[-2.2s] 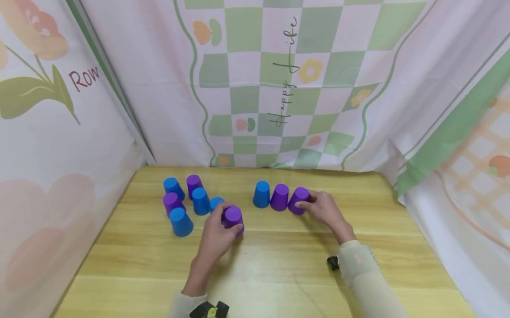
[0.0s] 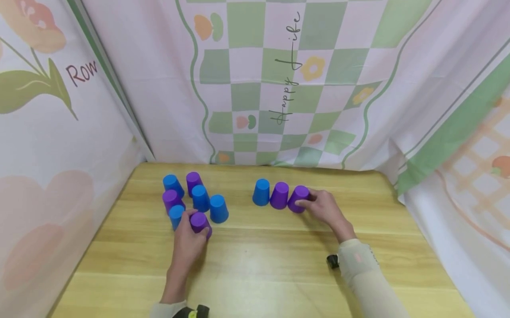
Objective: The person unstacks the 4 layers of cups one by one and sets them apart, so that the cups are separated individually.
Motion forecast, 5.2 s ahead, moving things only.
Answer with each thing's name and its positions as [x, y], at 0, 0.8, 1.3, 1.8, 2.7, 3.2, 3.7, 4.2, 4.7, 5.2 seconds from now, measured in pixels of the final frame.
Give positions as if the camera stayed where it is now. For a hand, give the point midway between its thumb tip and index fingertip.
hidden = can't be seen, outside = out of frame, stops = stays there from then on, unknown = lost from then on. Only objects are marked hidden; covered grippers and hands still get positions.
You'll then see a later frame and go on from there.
left hand: [212, 221] [212, 214] [229, 206] [255, 201] [269, 187] stops

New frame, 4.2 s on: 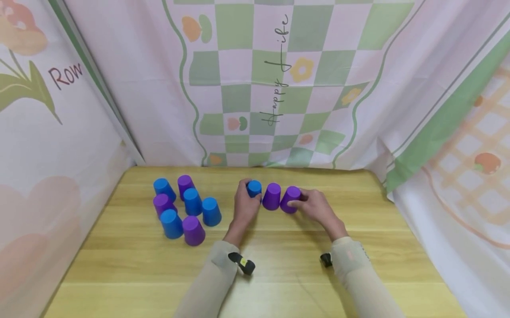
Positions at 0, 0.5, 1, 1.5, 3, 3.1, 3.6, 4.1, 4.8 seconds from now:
blue plastic cup: [254, 191] [253, 191] [252, 193] [245, 200] [226, 226] [223, 227] [219, 226] stops
left hand: [266, 187] [265, 187] [264, 190] [257, 195] [238, 218] [235, 220] [230, 221] [230, 219] [235, 210]

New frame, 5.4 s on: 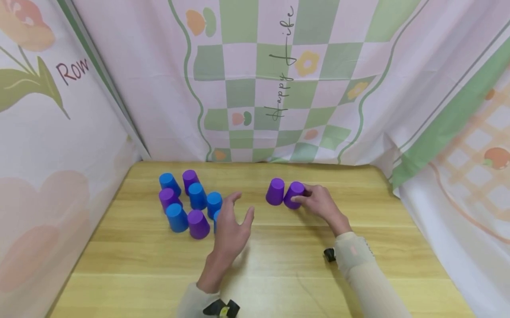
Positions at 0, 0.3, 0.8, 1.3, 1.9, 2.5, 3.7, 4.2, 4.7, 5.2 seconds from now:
purple plastic cup: [275, 192] [275, 192] [275, 192] [275, 189] [276, 189] [274, 188] [268, 203] [262, 213] [250, 230] [230, 244]
left hand: [257, 200] [265, 198] [278, 188] [285, 184] [289, 186] [288, 185] [282, 198] [276, 208] [265, 225] [247, 240]

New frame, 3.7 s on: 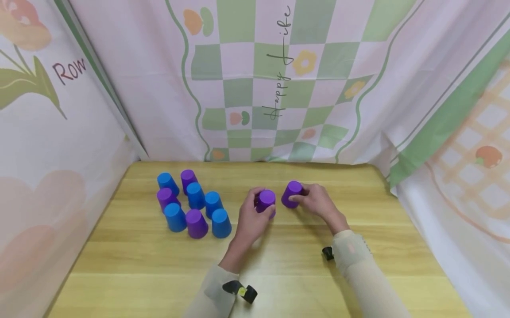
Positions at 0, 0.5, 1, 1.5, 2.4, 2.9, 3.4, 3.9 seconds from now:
purple plastic cup: [266, 202] [260, 212] [248, 229] [228, 244] [205, 241] stops
left hand: [280, 197] [274, 207] [263, 224] [246, 239] [217, 236] [216, 236] [213, 234] [227, 218]

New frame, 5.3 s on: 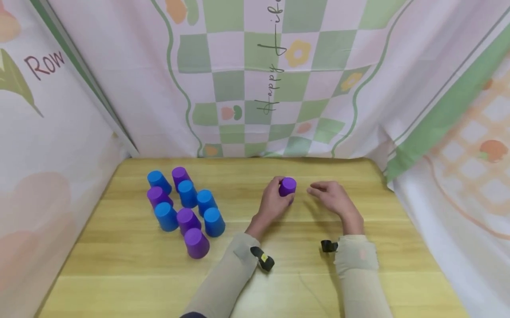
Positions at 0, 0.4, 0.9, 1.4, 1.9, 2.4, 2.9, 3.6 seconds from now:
purple plastic cup: [287, 187] [285, 189] [279, 188] [275, 194] [264, 200] [246, 223] [231, 235] [226, 237]
left hand: [299, 186] [297, 187] [292, 186] [288, 191] [278, 197] [261, 218] [245, 228] [239, 233]
right hand: [319, 187] [317, 187] [314, 187] [312, 187] [309, 188] stops

